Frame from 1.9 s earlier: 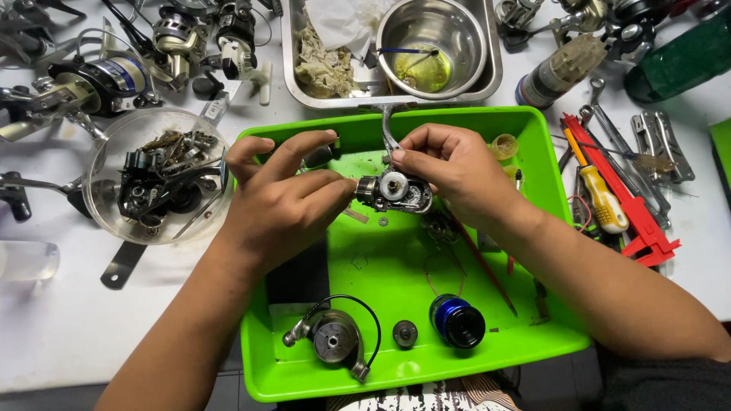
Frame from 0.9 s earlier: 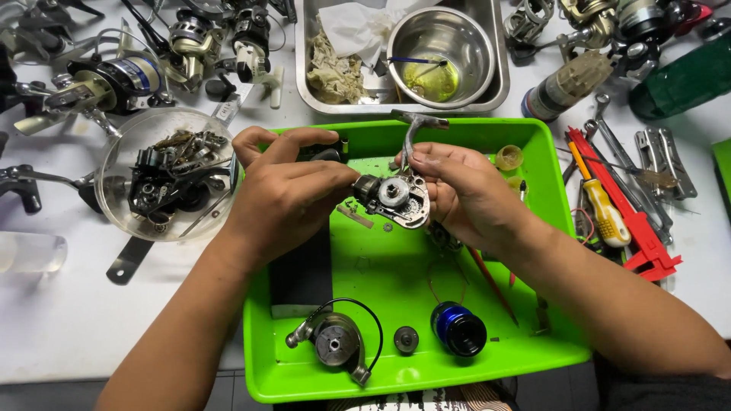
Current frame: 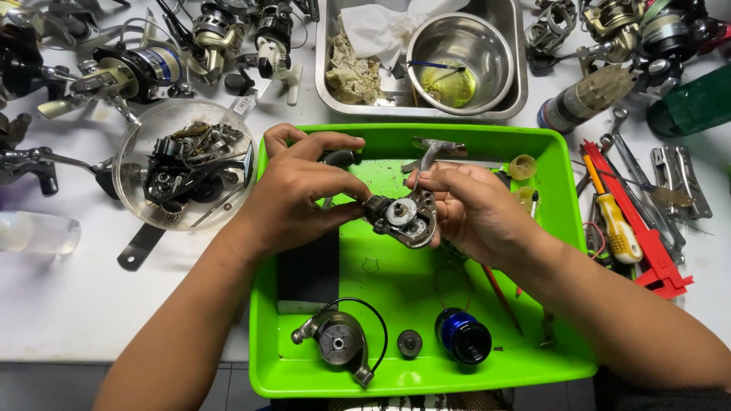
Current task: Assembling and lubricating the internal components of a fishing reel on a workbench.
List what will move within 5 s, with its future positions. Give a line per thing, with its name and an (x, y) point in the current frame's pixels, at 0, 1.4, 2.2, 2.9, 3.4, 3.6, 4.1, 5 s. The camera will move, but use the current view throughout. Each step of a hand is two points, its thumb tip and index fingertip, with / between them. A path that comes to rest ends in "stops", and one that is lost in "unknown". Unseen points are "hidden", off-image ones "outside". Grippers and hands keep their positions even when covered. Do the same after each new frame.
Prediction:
open fishing reel body with gears: (403, 213) (407, 210) (409, 212) (412, 215) (418, 202) (417, 201) (418, 206) (421, 209)
left hand: (367, 205)/(363, 202) (361, 206)/(374, 197) (373, 209)/(378, 201) (374, 208)/(364, 204) (374, 190)/(361, 199) (375, 187)/(365, 197) (361, 186)/(356, 204) (380, 200)/(375, 201)
right hand: (421, 177)/(407, 183) (426, 175)/(414, 184) (427, 176)/(416, 183) (425, 173)/(414, 185) (422, 165)/(402, 152) (416, 171)/(400, 158) (411, 178)/(394, 165) (419, 169)/(402, 163)

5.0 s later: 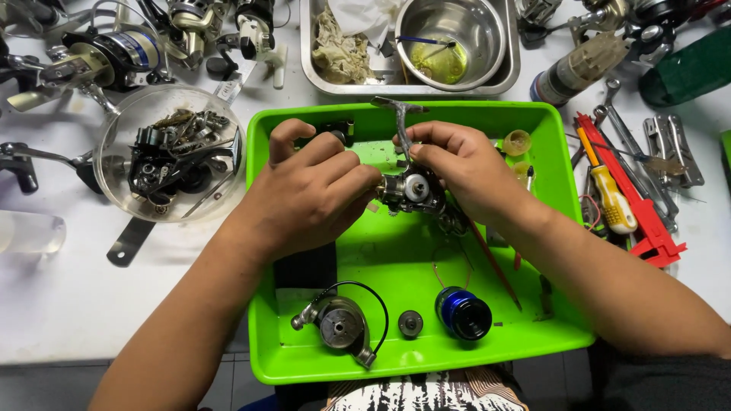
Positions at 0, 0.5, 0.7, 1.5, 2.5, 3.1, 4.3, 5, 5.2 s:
open fishing reel body with gears: (415, 188) (414, 190) (413, 189) (414, 188) (415, 189) (412, 186) (426, 172) (415, 162) (394, 137)
left hand: (372, 181)/(367, 182) (368, 182)/(362, 187) (375, 184)/(355, 190) (374, 181)/(360, 187) (369, 177)/(363, 187) (369, 176)/(361, 187) (398, 195)/(412, 141) (393, 182)/(396, 149) (379, 158)/(377, 124)
right hand: (411, 148)/(394, 143) (411, 148)/(396, 142) (410, 149)/(397, 143) (414, 148)/(406, 136) (413, 148)/(402, 138) (410, 150)/(402, 144) (439, 127)/(432, 108) (436, 130)/(429, 108) (571, 98)/(578, 74)

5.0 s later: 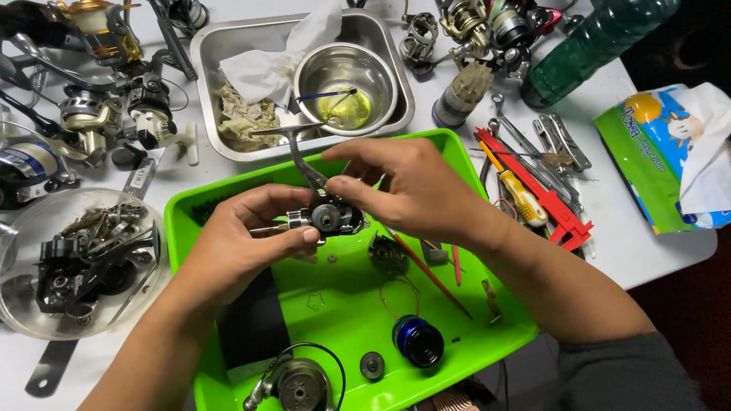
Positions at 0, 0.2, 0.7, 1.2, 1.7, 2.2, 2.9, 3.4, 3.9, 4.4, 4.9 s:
open fishing reel body with gears: (327, 215) (306, 193) (294, 183) (292, 182) (292, 183) (295, 185) (306, 193) stops
pink-handled paintbrush: (456, 256) (456, 256) (454, 233) (489, 208) (481, 179) (477, 179) (421, 183) (366, 201) (361, 210) (365, 214) (379, 199)
left hand: (314, 236)/(312, 203) (295, 217)/(289, 183) (282, 205)/(270, 176) (280, 204)/(268, 175) (280, 206)/(270, 176) (282, 206)/(272, 177) (296, 210)/(293, 183) stops
right hand: (331, 187)/(322, 167) (434, 138)/(433, 118) (473, 232)/(454, 231) (469, 214)/(470, 207) (466, 185)/(467, 181) (461, 182)/(463, 180) (395, 191)/(397, 191) (347, 203)/(351, 205) (340, 211)/(344, 214) (345, 211)/(351, 212) (363, 196)/(368, 200)

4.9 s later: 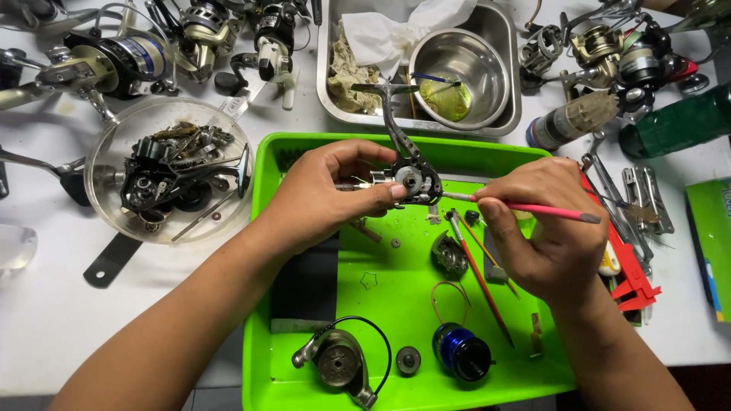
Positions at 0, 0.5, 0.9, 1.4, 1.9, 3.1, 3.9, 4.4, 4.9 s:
pink-handled paintbrush: (516, 205) (516, 200) (501, 206) (626, 186) (587, 218) (572, 185) (514, 197) (498, 205) (495, 193)
left hand: (403, 192)/(399, 164) (402, 191)/(398, 163) (404, 192)/(400, 167) (399, 189)/(396, 166) (389, 187)/(387, 161) (395, 185)/(394, 163) (396, 184)/(395, 164) (397, 185)/(395, 165) (402, 192)/(399, 166)
right hand: (488, 197)/(485, 202) (487, 191)/(483, 193) (467, 196)/(467, 196) (581, 180)/(618, 162) (576, 223)/(583, 215) (525, 187)/(563, 177) (486, 187)/(504, 191) (472, 200)/(484, 198) (469, 189)/(486, 188)

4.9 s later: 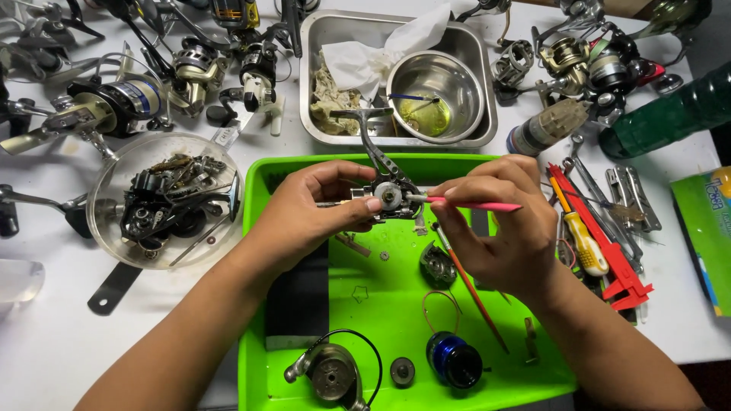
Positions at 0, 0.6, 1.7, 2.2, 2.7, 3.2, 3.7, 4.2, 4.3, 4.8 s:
open fishing reel body with gears: (389, 194) (390, 196) (389, 194) (387, 190) (388, 191) (387, 189) (386, 189) (393, 199) (395, 206) (405, 215)
pink-handled paintbrush: (459, 202) (467, 197) (451, 218) (453, 213) (505, 185) (567, 238) (517, 253) (503, 266) stops
left hand: (379, 206)/(377, 181) (381, 209)/(379, 181) (382, 208)/(378, 179) (379, 203)/(376, 177) (379, 203)/(376, 177) (377, 203)/(374, 173) (377, 203)/(373, 175) (381, 216)/(380, 182) (383, 220)/(382, 187) (381, 210)/(379, 180)
right hand: (436, 199)/(450, 198) (442, 193)/(457, 194) (431, 215)/(431, 211) (431, 204)/(441, 212) (474, 183)/(489, 181) (552, 243)/(554, 228) (522, 263)/(510, 251) (484, 232)/(476, 199) (447, 202)/(435, 178) (401, 177)/(395, 177)

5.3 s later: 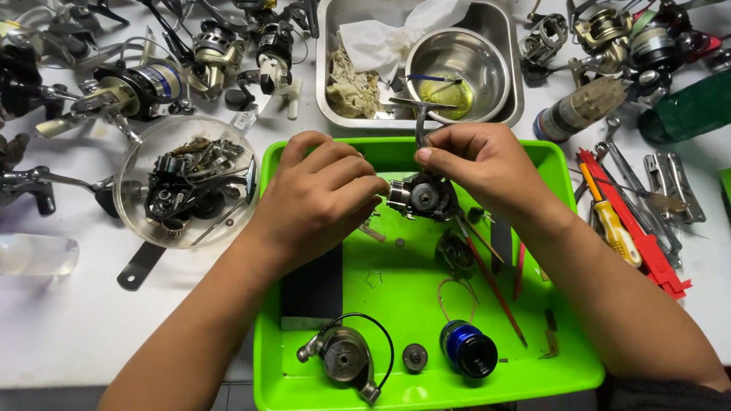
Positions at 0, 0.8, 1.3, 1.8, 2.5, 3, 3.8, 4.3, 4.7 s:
left hand: (378, 183)/(374, 187) (387, 185)/(379, 190) (385, 190)/(376, 196) (386, 196)/(377, 196) (380, 189)/(376, 199) (374, 188)/(374, 198) (371, 182)/(372, 199) stops
right hand: (421, 156)/(418, 157) (416, 155)/(421, 163) (414, 158)/(416, 165) (414, 158)/(415, 170) stops

